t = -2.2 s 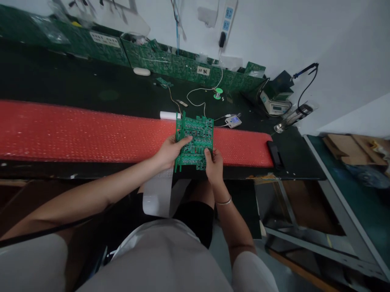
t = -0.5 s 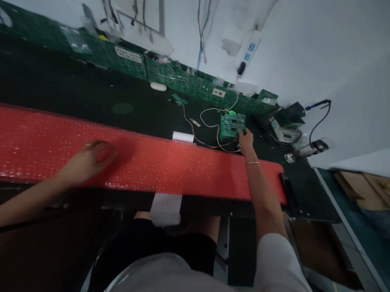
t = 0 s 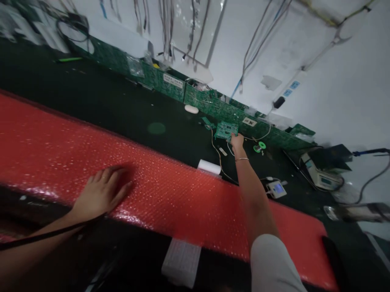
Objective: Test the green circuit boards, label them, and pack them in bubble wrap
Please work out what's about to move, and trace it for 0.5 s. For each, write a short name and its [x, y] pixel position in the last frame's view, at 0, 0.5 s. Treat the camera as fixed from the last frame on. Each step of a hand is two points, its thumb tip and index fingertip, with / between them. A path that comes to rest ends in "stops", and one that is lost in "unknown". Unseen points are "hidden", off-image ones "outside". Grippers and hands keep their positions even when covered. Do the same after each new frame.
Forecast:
green circuit board stack: [242, 145] [222, 131]

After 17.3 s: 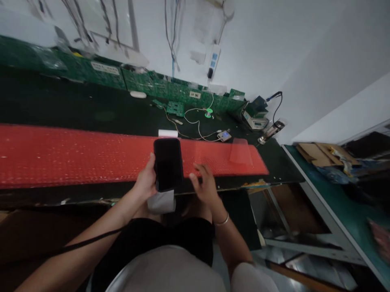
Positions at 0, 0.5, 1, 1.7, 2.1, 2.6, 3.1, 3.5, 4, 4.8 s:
black smartphone: [168, 164] [166, 159] [164, 160] [161, 170] [160, 173] [158, 173] [155, 169] [156, 168] [159, 171] [161, 172]
small white tester with blue display: [224, 136] [224, 136] [244, 139] [241, 150] stops
left hand: [156, 153]/[173, 157] [155, 152]/[169, 153] [156, 150]/[170, 150] [144, 159]/[169, 160] [140, 161]/[169, 165] [140, 160]/[165, 161] [131, 157]/[159, 157] [134, 155]/[163, 159] [138, 156]/[155, 155] [157, 161]/[156, 156]
right hand: [192, 172]/[193, 163] [231, 141]/[236, 135] [238, 142]/[251, 136] [156, 204]/[158, 187] [176, 196]/[169, 175] [144, 212]/[146, 183] [145, 217]/[144, 189] [179, 178]/[171, 178] [157, 207]/[166, 175] [167, 194]/[168, 175]

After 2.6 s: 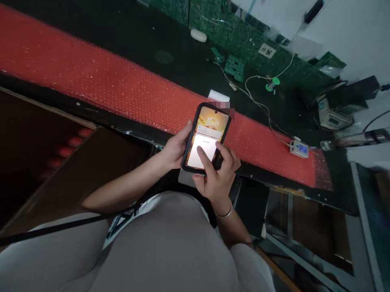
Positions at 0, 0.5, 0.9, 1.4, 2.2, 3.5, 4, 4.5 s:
black smartphone: [207, 140] [204, 133] [206, 134] [209, 138] [211, 140] [219, 140] [218, 139] [222, 139]
left hand: [193, 118]/[216, 129] [186, 111]/[211, 121] [191, 111]/[216, 126] [194, 113]/[207, 118] [213, 128]/[211, 120] [213, 138]/[217, 128] [215, 146]/[219, 127] [212, 157]/[220, 146]
right hand: [189, 174]/[197, 148] [190, 180]/[195, 153] [229, 155]/[217, 149] [201, 175]/[213, 144] [212, 165]/[213, 144] [223, 161]/[221, 145] [221, 161]/[220, 144] [221, 159]/[224, 146]

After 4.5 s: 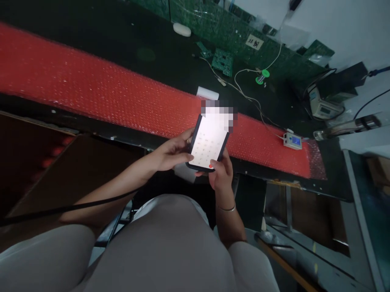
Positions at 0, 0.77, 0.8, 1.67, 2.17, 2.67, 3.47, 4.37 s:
black smartphone: [209, 139] [209, 139] [210, 139] [196, 143] [209, 120] [210, 121] [209, 125] [210, 126]
left hand: [199, 160]/[206, 147] [200, 161]/[206, 148] [200, 161]/[207, 146] [168, 148]/[184, 128] [192, 142]/[200, 104] [198, 144]/[203, 97] [193, 146]/[208, 113] [196, 148]/[208, 115]
right hand: [209, 160]/[213, 145] [206, 160]/[212, 144] [206, 160]/[212, 144] [197, 155]/[202, 137] [207, 146]/[211, 131] [204, 142]/[212, 127] [209, 151]/[213, 133] [195, 153]/[210, 134]

